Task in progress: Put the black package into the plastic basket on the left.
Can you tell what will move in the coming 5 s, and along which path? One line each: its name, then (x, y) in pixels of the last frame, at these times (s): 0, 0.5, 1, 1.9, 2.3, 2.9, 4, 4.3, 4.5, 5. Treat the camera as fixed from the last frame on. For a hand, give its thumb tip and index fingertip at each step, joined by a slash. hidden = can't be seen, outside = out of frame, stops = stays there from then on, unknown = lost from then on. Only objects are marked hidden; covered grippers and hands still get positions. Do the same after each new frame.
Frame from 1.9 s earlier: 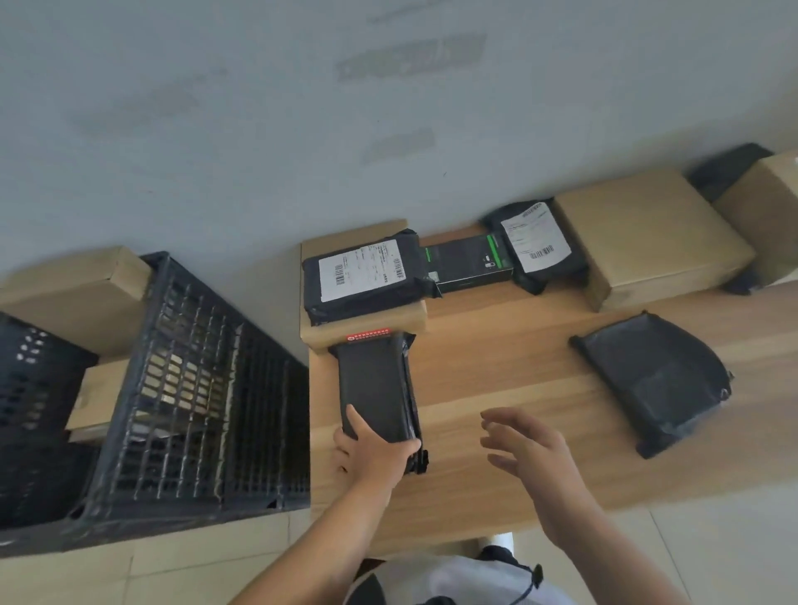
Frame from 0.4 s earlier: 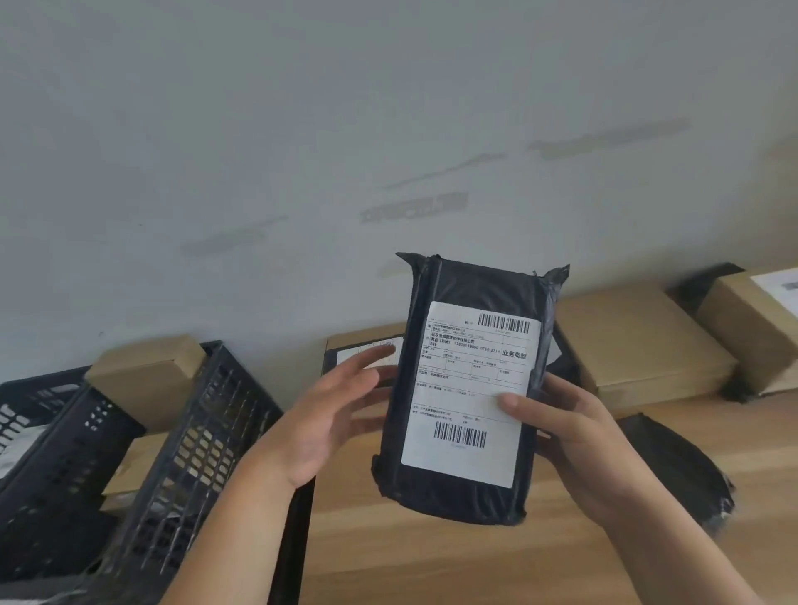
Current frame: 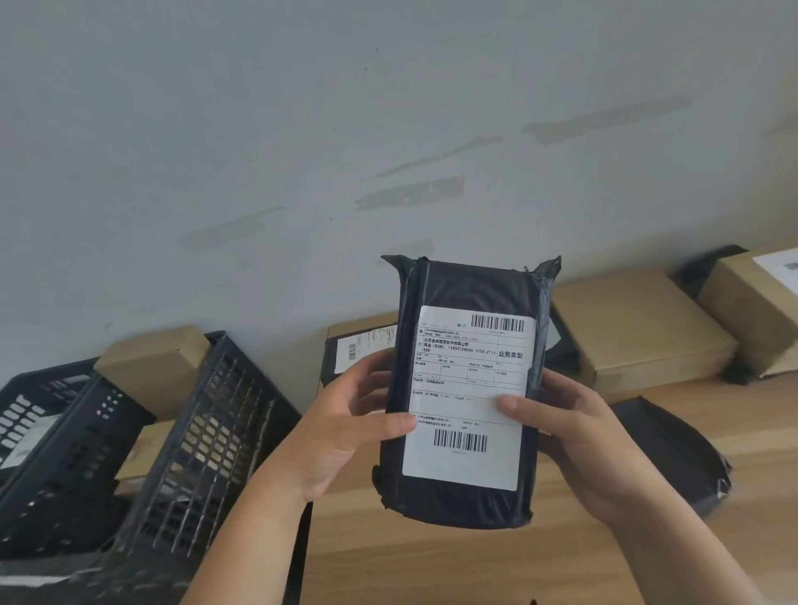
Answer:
black rectangular package with white label: (466, 392) (454, 459) outside outside outside outside outside outside outside outside
left hand: (418, 420)/(412, 359) (407, 488)/(399, 414) outside outside outside outside outside outside outside outside
right hand: (506, 408)/(491, 370) (497, 465)/(482, 430) outside/(282, 594) outside outside outside outside outside/(41, 433) (13, 465)/(56, 431) (21, 460)/(55, 431)

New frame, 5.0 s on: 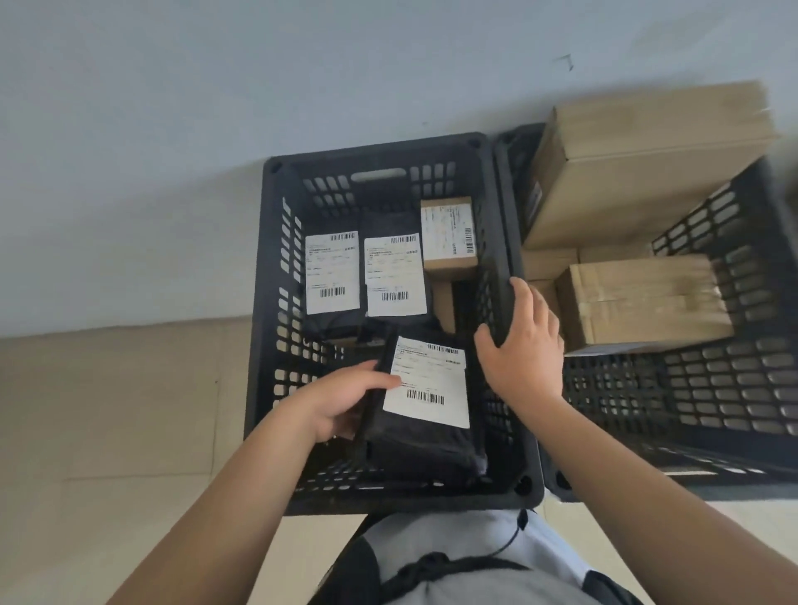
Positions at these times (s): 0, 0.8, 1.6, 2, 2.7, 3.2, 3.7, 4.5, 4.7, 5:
black rectangular package with white label: (424, 402) (373, 286) (340, 265) (328, 264) (323, 268) (323, 272) (323, 272) hidden hidden hidden
left hand: (399, 384)/(407, 374) (339, 300)/(335, 261) (254, 358)/(258, 348) (253, 361)/(259, 353) (255, 361)/(241, 345) (444, 338)/(455, 316) outside outside outside outside
right hand: (481, 326)/(515, 279) (448, 322)/(466, 286) (363, 272)/(359, 269) (348, 269)/(343, 267) (331, 265)/(365, 253) (587, 393)/(574, 383) outside outside outside outside

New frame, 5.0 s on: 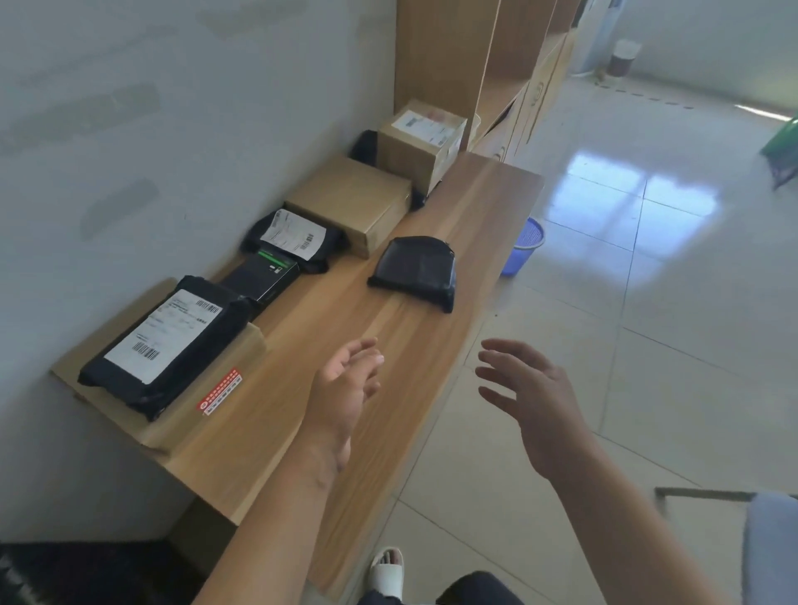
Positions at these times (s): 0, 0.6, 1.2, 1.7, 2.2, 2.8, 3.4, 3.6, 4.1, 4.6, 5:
crinkled black mailer bag with white label: (415, 271) (415, 269) (407, 278) (353, 257) (353, 232) (343, 257) (345, 291) (347, 288) (340, 255) (340, 245) (339, 244)
left hand: (378, 356)/(379, 342) (385, 285)/(375, 272) (377, 296)/(362, 284) (331, 290)/(317, 279) (312, 266)/(300, 263) (349, 255)/(325, 253) (352, 274)/(328, 258) (359, 268)/(323, 256) (349, 285)/(311, 275) (355, 316)/(315, 288) (353, 318)/(313, 286)
right hand: (487, 357)/(480, 350) (429, 281)/(429, 255) (422, 287)/(416, 248) (385, 241)/(369, 242) (421, 182)/(368, 222) (398, 200)/(358, 238) (393, 235)/(374, 230) (400, 229)/(375, 226) (392, 211)/(376, 202) (394, 202)/(380, 196) (391, 202)/(377, 197)

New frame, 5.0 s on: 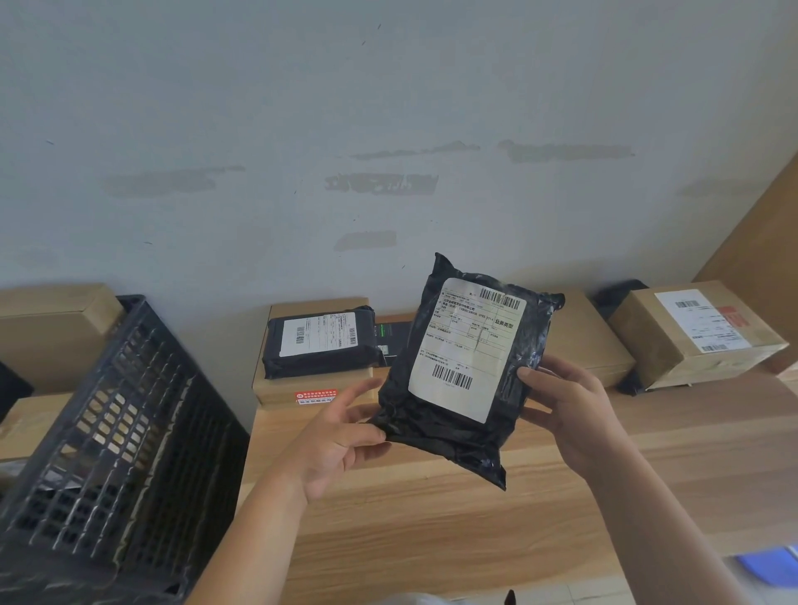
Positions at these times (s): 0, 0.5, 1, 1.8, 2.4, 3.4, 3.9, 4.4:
crinkled black mailer bag with white label: (469, 367) (465, 374) (447, 393) (402, 427) (356, 443) (297, 467) (146, 571) outside
left hand: (388, 442)/(390, 386) (391, 428)/(382, 377) (386, 397)/(381, 367) (344, 413)/(341, 389) (297, 429)/(295, 402) (231, 460)/(233, 436) outside/(35, 595) outside
right hand: (519, 374)/(512, 359) (518, 379)/(510, 365) (507, 389)/(499, 373) (466, 412)/(452, 395) (422, 425)/(407, 405) (364, 442)/(351, 423) (212, 493)/(193, 487) outside

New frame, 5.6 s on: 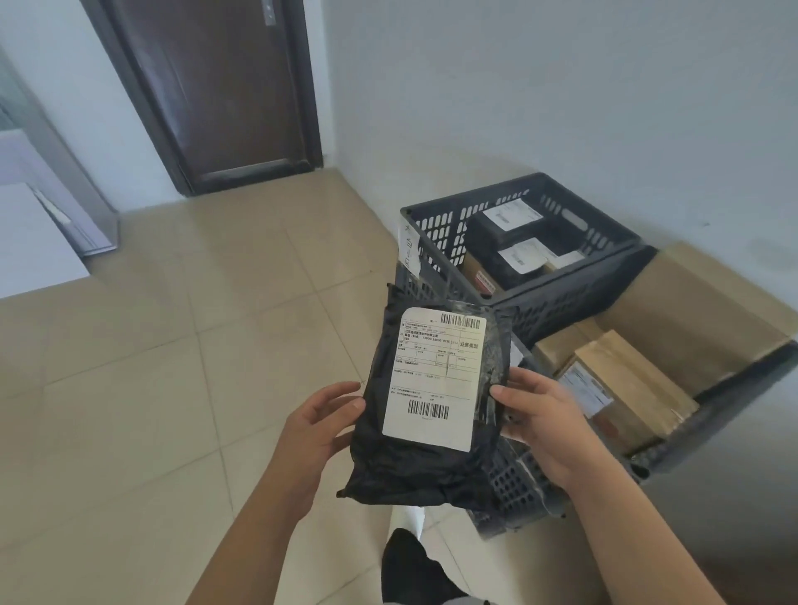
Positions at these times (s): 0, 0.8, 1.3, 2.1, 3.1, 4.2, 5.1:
crinkled black mailer bag with white label: (431, 400) (476, 235) (476, 180) (537, 209) (533, 239) (531, 223) (519, 177)
left hand: (359, 402)/(362, 389) (413, 220)/(420, 217) (468, 176)/(473, 164) (493, 197)/(500, 192) (480, 239)/(504, 222) (486, 238)/(504, 223) (527, 200)/(541, 200)
right hand: (492, 391)/(481, 377) (519, 242)/(511, 236) (517, 197)/(513, 195) (541, 235)/(552, 247) (530, 262)/(534, 269) (526, 249)/(533, 240) (553, 235)/(564, 236)

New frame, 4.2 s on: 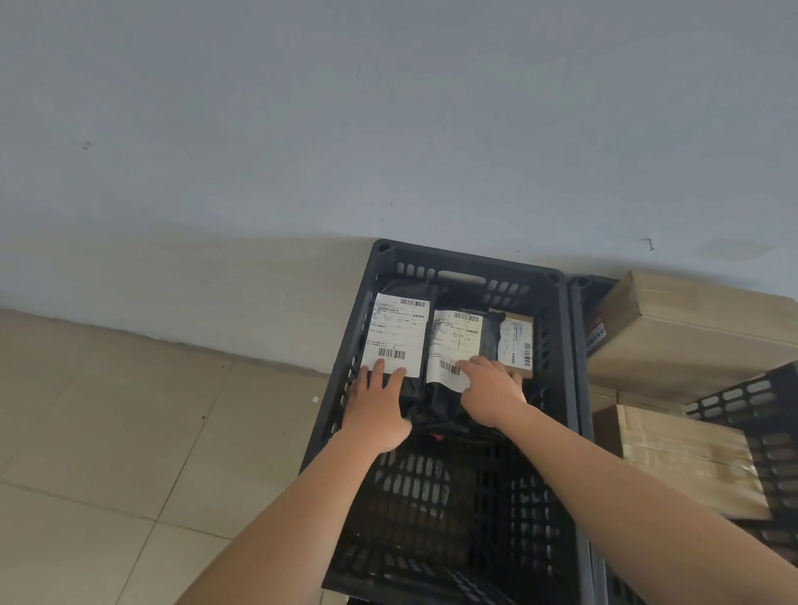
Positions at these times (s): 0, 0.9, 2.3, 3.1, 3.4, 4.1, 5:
crinkled black mailer bag with white label: (458, 362) (460, 391) hidden hidden hidden hidden hidden
left hand: (408, 415)/(403, 363) (532, 454)/(541, 423) outside outside outside outside outside
right hand: (472, 393)/(456, 358) (669, 539)/(670, 509) outside outside outside outside outside

